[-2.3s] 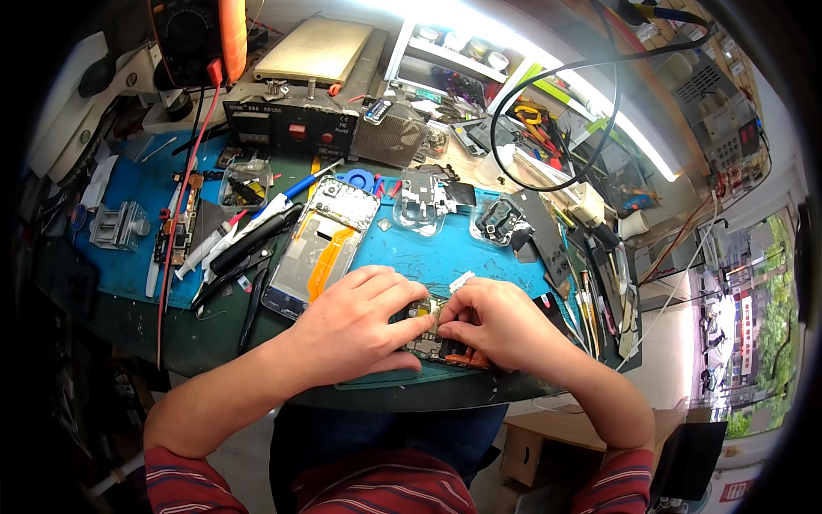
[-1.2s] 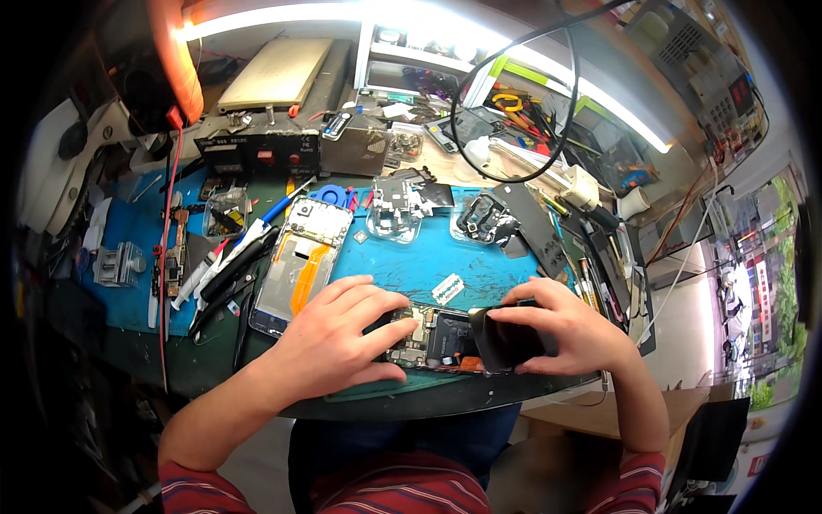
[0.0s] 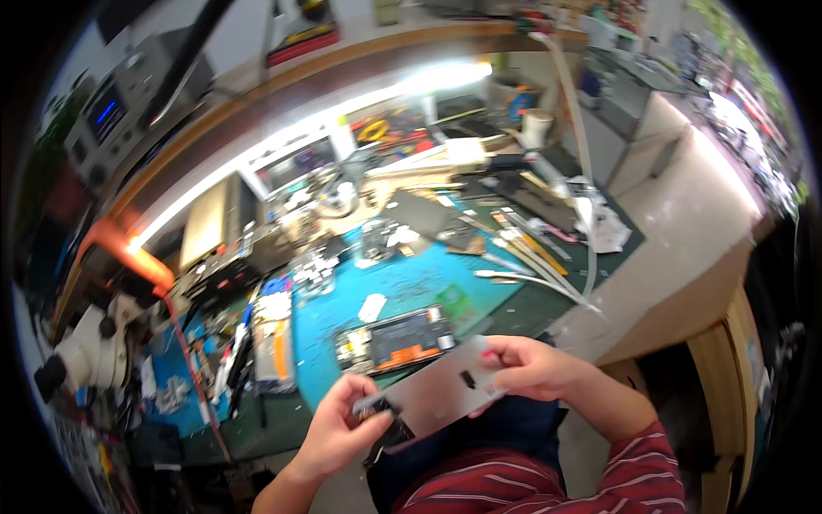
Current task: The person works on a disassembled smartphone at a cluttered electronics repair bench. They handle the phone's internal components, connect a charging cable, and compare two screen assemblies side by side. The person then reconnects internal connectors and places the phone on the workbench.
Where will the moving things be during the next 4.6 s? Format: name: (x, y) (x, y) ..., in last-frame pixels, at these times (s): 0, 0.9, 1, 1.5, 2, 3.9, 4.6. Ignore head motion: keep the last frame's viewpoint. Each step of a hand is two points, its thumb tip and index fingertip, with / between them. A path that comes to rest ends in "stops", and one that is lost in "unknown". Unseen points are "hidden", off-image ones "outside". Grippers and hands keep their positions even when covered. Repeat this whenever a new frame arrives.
screen assembly with red pull tab: (430, 396) (382, 344) (368, 311) (366, 290) (365, 282) (363, 282) (323, 281)
dark gray screen assembly: (537, 203) (537, 203) (537, 203) (530, 204) (472, 261) (478, 244) (520, 196)
left hand: (389, 419)/(385, 390) (387, 379)/(389, 360) (374, 348)/(373, 324) (370, 317)/(370, 294) (368, 308)/(371, 287) (362, 308)/(367, 286) (321, 302)/(324, 282)
right hand: (488, 373)/(450, 366) (552, 261)/(553, 236) (537, 229)/(546, 207) (538, 225)/(527, 206) (480, 267)/(474, 236) (483, 267)/(487, 226) (522, 214)/(513, 194)

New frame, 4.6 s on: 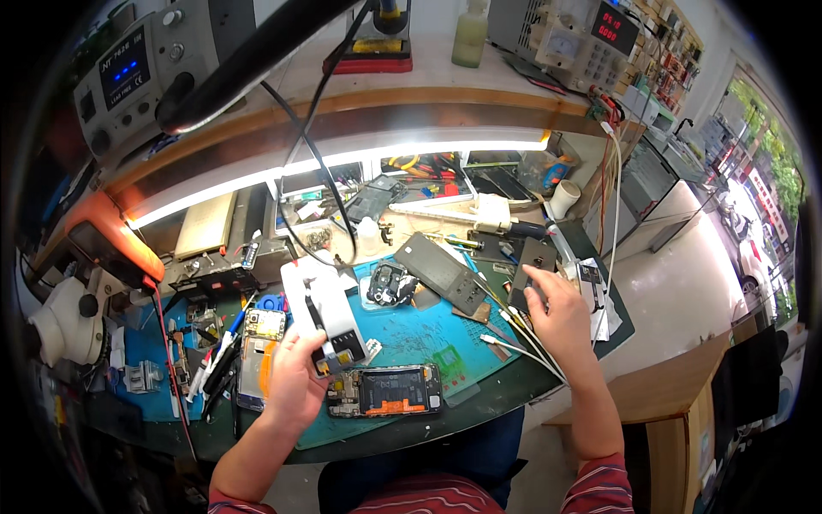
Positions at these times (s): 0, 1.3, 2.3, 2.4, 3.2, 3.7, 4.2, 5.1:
screen assembly with red pull tab: (322, 312) (330, 455) (260, 388) (268, 385) (369, 335) (374, 326) (368, 330) (370, 341)
silver-backed screen assembly: (595, 298) (595, 298) (595, 298) (595, 298) (594, 302) (627, 337) (479, 324) (474, 328)
opened smartphone with orange battery tab: (384, 391) (381, 393) (375, 396) (378, 394) (411, 399) stops
left hand: (318, 334)/(323, 312) (309, 474)/(322, 451) (252, 401)/(258, 384) (257, 399)/(263, 380) (364, 355)/(368, 332) (369, 343)/(377, 322) (359, 346)/(369, 328) (363, 358)/(371, 338)
right hand: (531, 292)/(528, 270) (420, 415)/(390, 373) (392, 425)/(378, 385) (387, 423)/(380, 383) (579, 325)/(603, 312) (659, 322)/(665, 310) (466, 282)/(472, 270) (486, 263)/(469, 269)

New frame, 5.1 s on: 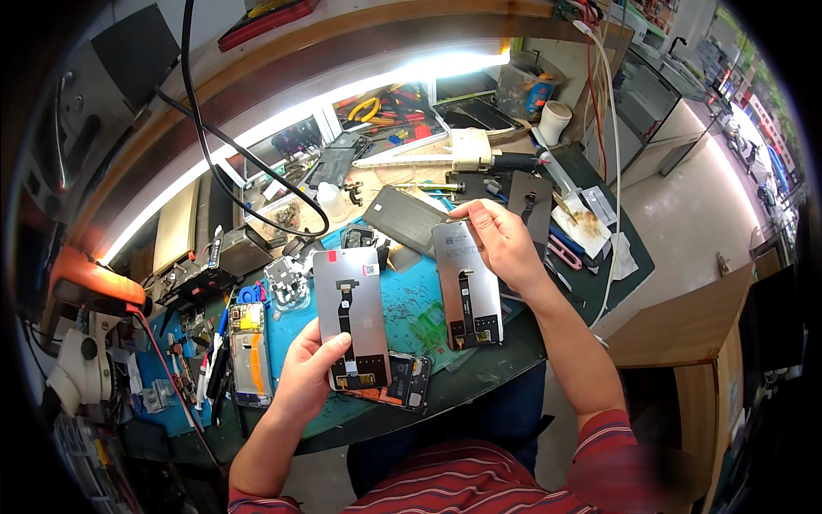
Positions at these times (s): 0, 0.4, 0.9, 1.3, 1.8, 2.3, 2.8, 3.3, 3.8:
screen assembly with red pull tab: (351, 317) (353, 332) (350, 333) (352, 344) stops
left hand: (344, 337)/(353, 313) (347, 340)/(358, 326) (347, 339)/(353, 321) (344, 337)/(355, 329) (346, 339)/(358, 338) stops
right hand: (468, 208)/(452, 217) (470, 247)/(458, 207) (452, 255)/(444, 219) (452, 259)/(443, 224) stops

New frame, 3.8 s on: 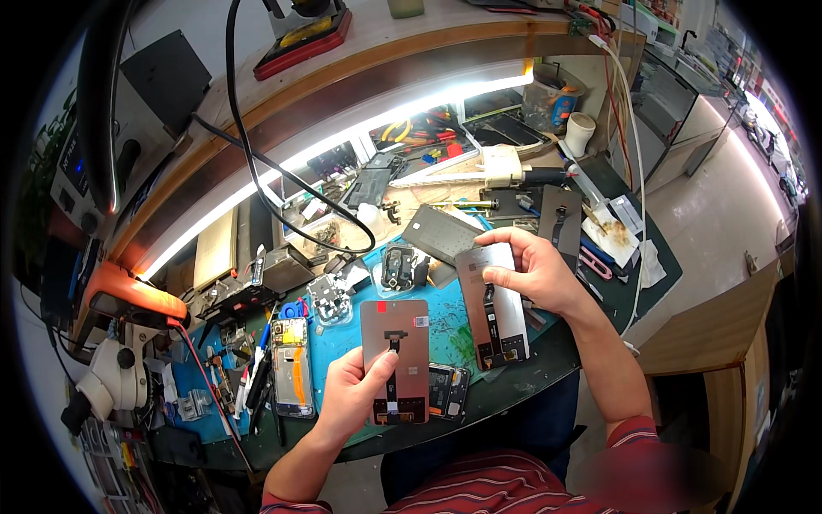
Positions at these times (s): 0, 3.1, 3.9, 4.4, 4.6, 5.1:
right hand: (487, 275)/(477, 244) (487, 275)/(477, 245) (486, 277)/(477, 245) (486, 278)/(477, 245) (485, 277)/(476, 244) (483, 292)/(467, 259)

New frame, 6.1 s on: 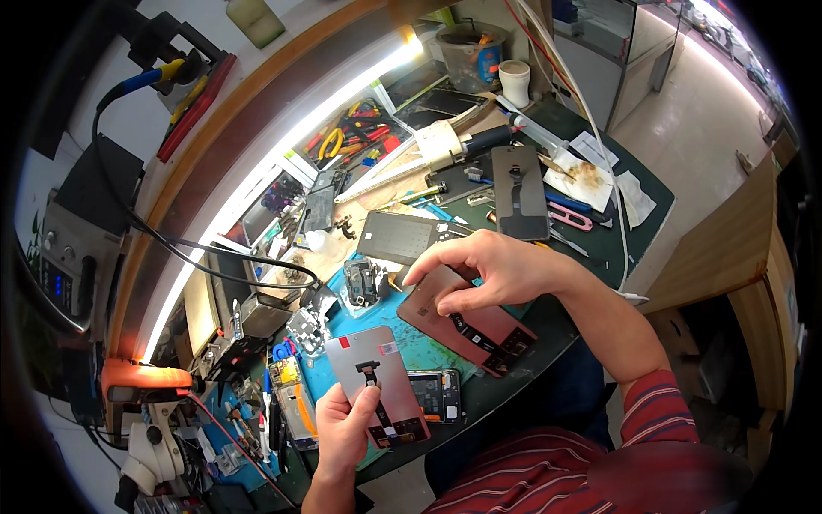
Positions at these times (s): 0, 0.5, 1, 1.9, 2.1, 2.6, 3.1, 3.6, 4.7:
screen assembly with red pull tab: (378, 387) (380, 387) (385, 386) (385, 385) (385, 385) (387, 385) (391, 387) stops
silver-backed screen assembly: (466, 321) (465, 322) (465, 322) (465, 323) (465, 322) (465, 323) (490, 312) (494, 327) (483, 336)
left hand: (368, 390)/(374, 381) (373, 389)/(379, 378) (379, 387)/(389, 378) (379, 387)/(390, 376) (380, 388)/(390, 375) (381, 387)/(390, 376) (384, 386)/(394, 376) stops
right hand: (443, 312)/(412, 284) (442, 311)/(411, 282) (446, 311)/(418, 279) (445, 309)/(417, 280) (446, 309)/(419, 280) (445, 308)/(418, 279) (474, 281)/(454, 247) (486, 311)/(472, 277) (470, 323)/(464, 277)

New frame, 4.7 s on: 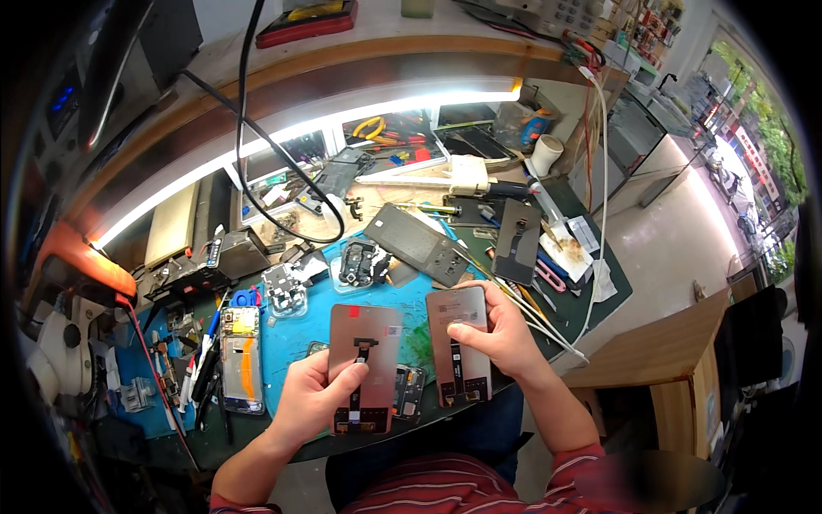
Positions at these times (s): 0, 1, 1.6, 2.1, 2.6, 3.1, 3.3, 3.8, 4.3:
screen assembly with red pull tab: (363, 368) (352, 365) (327, 349) (522, 402) (532, 330) (402, 349) (396, 341) (411, 333) (400, 366)
silver-backed screen assembly: (460, 346) (525, 313) (562, 261) (565, 274) stops
opened smartphone with orange battery tab: (402, 392) (402, 392) (402, 392) (402, 392) (369, 369) (369, 380) stops
left hand: (360, 369)/(368, 361) (347, 361)/(357, 343) (286, 358)/(308, 350) (489, 429)/(515, 415) (408, 399)/(402, 337) (356, 371)/(365, 356) (366, 374)/(377, 352) (359, 367)/(368, 360) (356, 370)/(352, 359)
right hand: (451, 332)/(454, 292) (523, 288)/(526, 254) (551, 264)/(575, 227) (502, 489)/(537, 359) (511, 402)/(527, 268) (391, 409)/(388, 309) (379, 411)/(371, 305) (391, 403)/(381, 303) (382, 401)/(375, 379)

